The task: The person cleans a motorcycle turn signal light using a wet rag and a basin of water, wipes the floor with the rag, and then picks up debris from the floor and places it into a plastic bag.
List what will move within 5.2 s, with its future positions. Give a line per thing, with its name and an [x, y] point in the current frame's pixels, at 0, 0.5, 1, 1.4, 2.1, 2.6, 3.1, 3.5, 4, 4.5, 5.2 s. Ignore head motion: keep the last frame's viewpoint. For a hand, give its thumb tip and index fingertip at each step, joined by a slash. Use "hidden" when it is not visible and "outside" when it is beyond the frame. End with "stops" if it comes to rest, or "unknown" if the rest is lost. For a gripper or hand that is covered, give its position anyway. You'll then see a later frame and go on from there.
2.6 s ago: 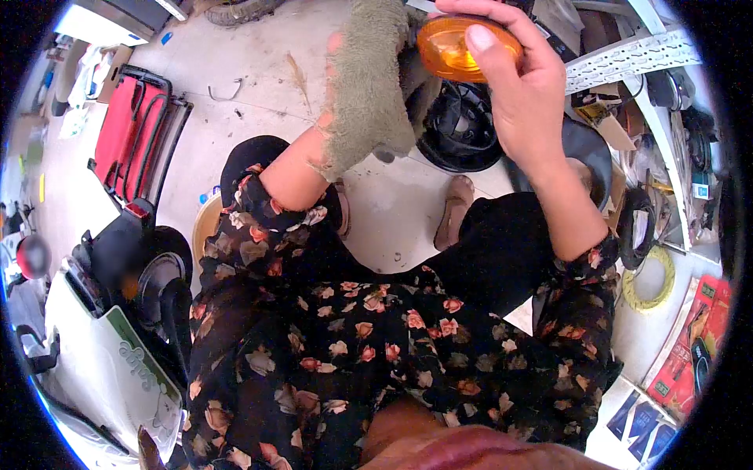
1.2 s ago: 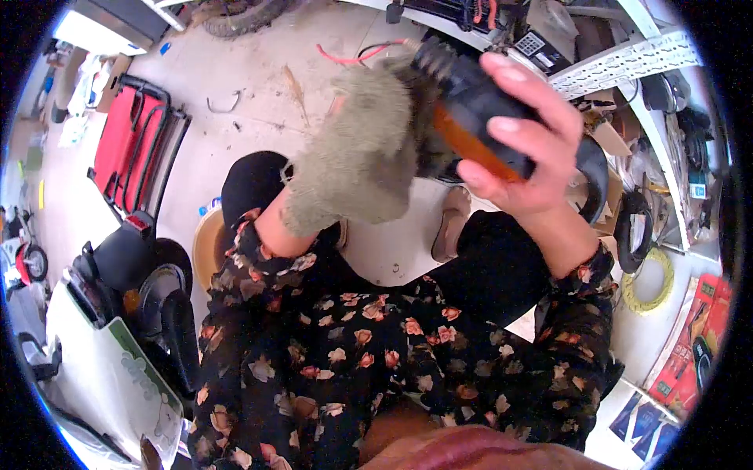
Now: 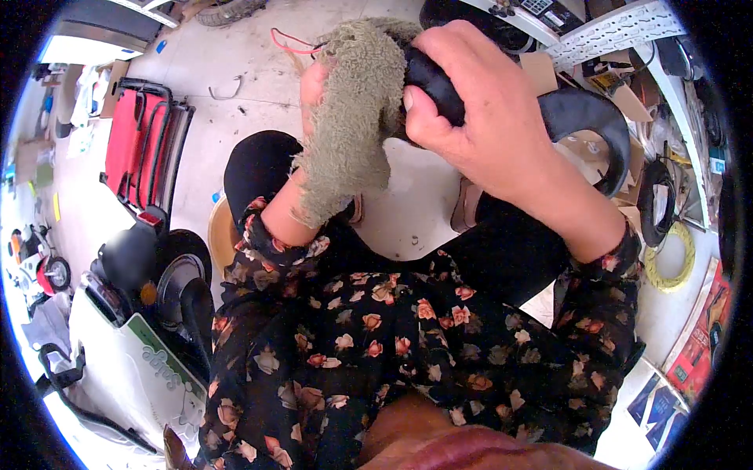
amber and black turn signal light: [433, 88] [441, 123] [451, 119] [442, 112] [438, 79] [423, 100] [481, 99] [455, 113] [441, 120] [438, 137] [539, 49]
olive green rag: [351, 106] [341, 108] [356, 111] [358, 92] [372, 98] [373, 101] [347, 93] [374, 93] [384, 100] [383, 97] [374, 88]
left hand: [353, 67]/[392, 55] [321, 65]/[364, 56] [380, 83]/[365, 69] [384, 77]/[366, 70] [398, 91]/[368, 96] [373, 75]/[357, 63] [343, 76]/[333, 60] [382, 75]/[373, 65] [395, 71]/[401, 61] [397, 69]/[403, 66] [343, 55]/[360, 50]
right hand: [421, 87]/[425, 49] [425, 75]/[408, 85] [441, 62]/[413, 83] [431, 71]/[431, 60] [430, 84]/[446, 75] [423, 104]/[445, 103] [484, 30]/[429, 72] [447, 59]/[435, 92] [429, 69]/[423, 89] [418, 75]/[410, 110] outside/[521, 7]

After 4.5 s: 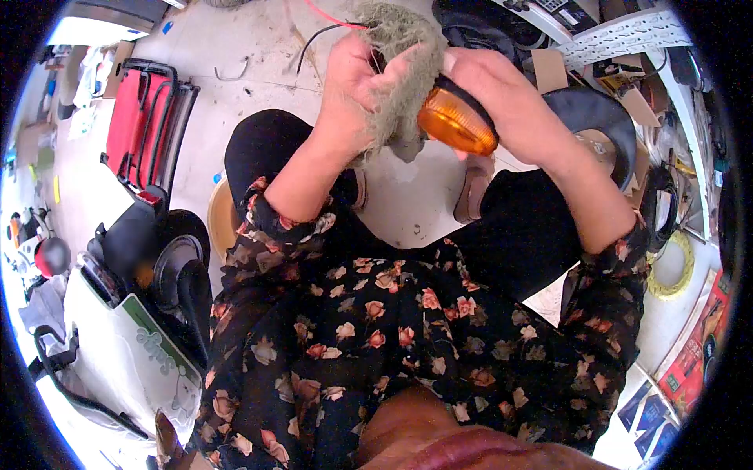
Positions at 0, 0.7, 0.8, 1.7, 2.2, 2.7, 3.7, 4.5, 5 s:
amber and black turn signal light: [458, 116] [556, 43] [546, 48] outside outside outside hidden hidden hidden
olive green rag: [402, 73] [463, 58] [449, 42] outside outside outside outside [215, 18] [252, 67]
left hand: [419, 46]/[425, 44] [362, 30]/[380, 27] [338, 26]/[354, 16] [341, 24]/[357, 30] [367, 20]/[379, 29] [375, 20]/[386, 38] [260, 12]/outside [279, 36]/[264, 4] [294, 64]/[296, 40]
right hand: [441, 52]/[429, 88] outside/[539, 1] [560, 23]/[540, 28] outside outside outside [369, 6]/[351, 33] outside [322, 28]/[312, 39]

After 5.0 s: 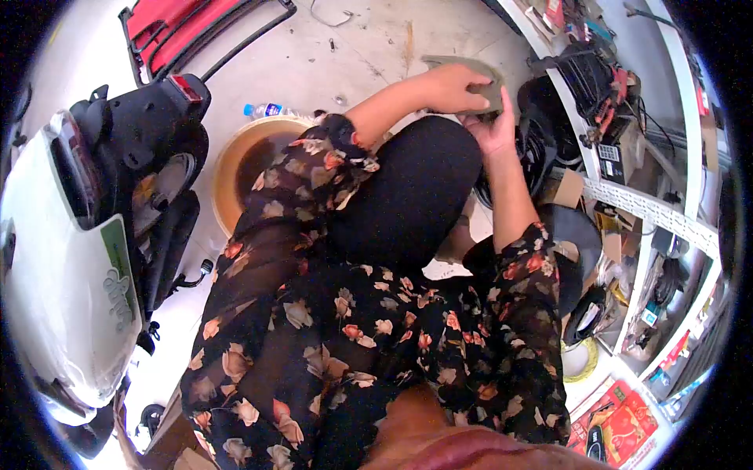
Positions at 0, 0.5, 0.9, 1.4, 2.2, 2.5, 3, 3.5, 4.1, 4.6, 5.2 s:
olive green rag: [480, 85] [490, 103] [494, 86] [494, 86] [494, 86] [494, 86] [502, 86] [493, 36] [513, 55] outside [483, 30]
bent gray metal cable: [331, 23] [331, 23] [352, 30] [440, 39] hidden hidden hidden hidden hidden hidden hidden
left hand: [480, 98]/[487, 78] [337, 35]/[338, 34] [356, 35]/[354, 33] [431, 43]/[439, 34] [428, 51]/[441, 39] [414, 52]/[425, 44] [367, 47]/[376, 42] [332, 24]/[338, 21] [339, 17]/[335, 6] stops
right hand: [507, 87]/[482, 79] [490, 102]/[501, 105] [454, 81]/[454, 78] [457, 38]/[449, 41] [533, 34]/[527, 33] [477, 98]/[498, 85] [499, 98]/[511, 97] [481, 45]/[489, 42] [510, 55]/[519, 62] [415, 10]/outside [480, 42]/[488, 33]

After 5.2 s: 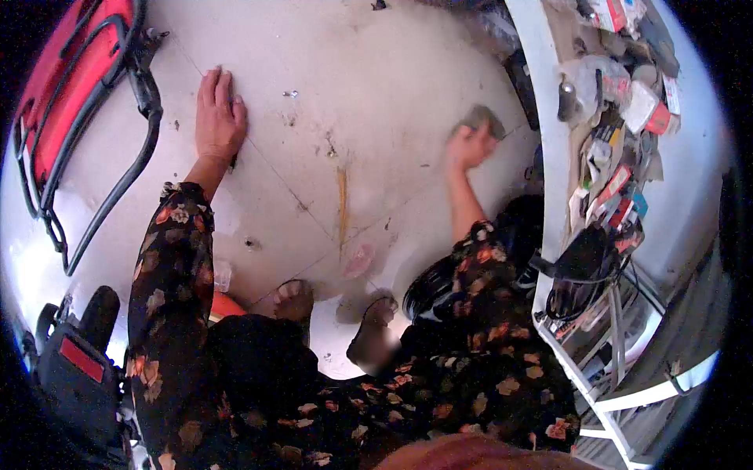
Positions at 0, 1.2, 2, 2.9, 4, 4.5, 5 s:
olive green rag: [481, 125] [306, 125] [306, 125] [497, 66] hidden hidden [428, 57]
clear plastic bag: hidden hidden [384, 217] [383, 201] stops
small dark screw: hidden hidden hidden [423, 70] hidden [395, 127] [412, 140]
right hand: [469, 131]/[488, 120] [451, 18]/[502, 16] [375, 177]/[375, 146] [480, 51]/[497, 57] [405, 47]/[423, 26] [394, 135]/[401, 126] [431, 146]/[438, 137]

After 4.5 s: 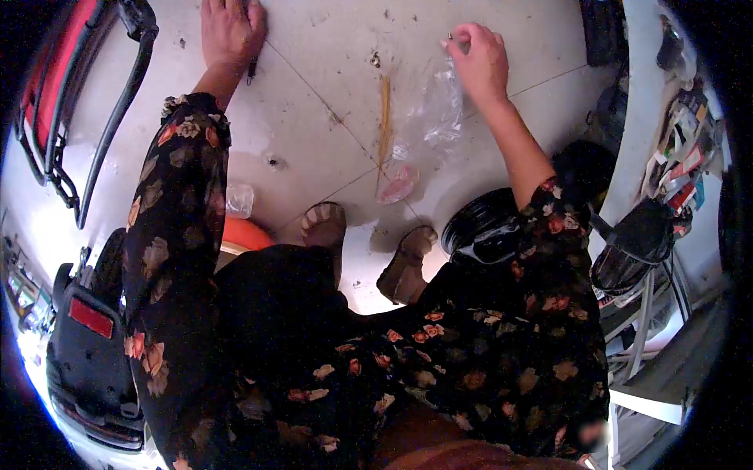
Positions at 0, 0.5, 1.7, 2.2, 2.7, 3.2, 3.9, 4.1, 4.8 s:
small metal bolt: [374, 59] [374, 59] [374, 59] [376, 56] [395, 26] [682, 83] hidden hidden hidden
small dark screw: [449, 38] [478, 47] hidden hidden hidden hidden hidden hidden hidden
right hand: [451, 42]/[460, 33] [515, 48]/[525, 37] [406, 32]/[408, 29] [379, 62]/[384, 54] [408, 31]/[394, 25] [677, 94]/[686, 93] [516, 26]/[523, 18] outside outside

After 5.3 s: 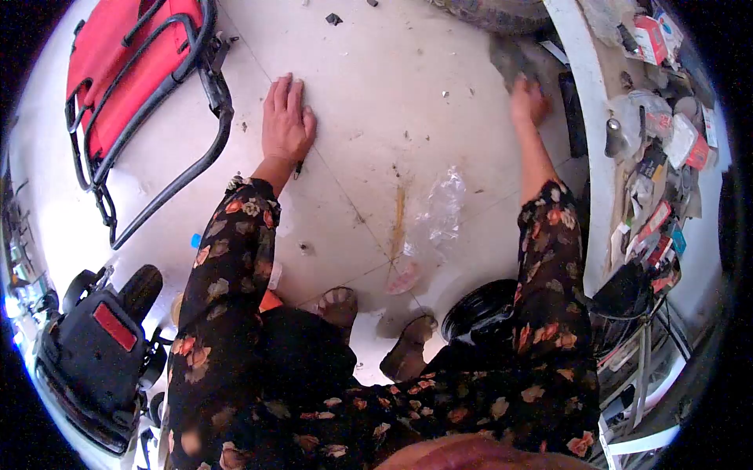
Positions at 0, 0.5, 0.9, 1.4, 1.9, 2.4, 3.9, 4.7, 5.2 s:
olive green rag: [513, 62] [374, 75] outside [356, 129] [392, 131] [430, 135] [430, 135] [430, 135] [477, 105]
small black plastic cap: [372, 2] [372, 2] [372, 2] [372, 2] [372, 2] [431, 174] [600, 147] hidden hidden
right hand: [514, 73]/[524, 79] [407, 64]/[407, 49] outside [403, 141]/[370, 138] [428, 73]/[418, 51] [432, 180]/[437, 169] [617, 185]/[615, 156] [433, 152]/[452, 113] [489, 140]/[494, 120]

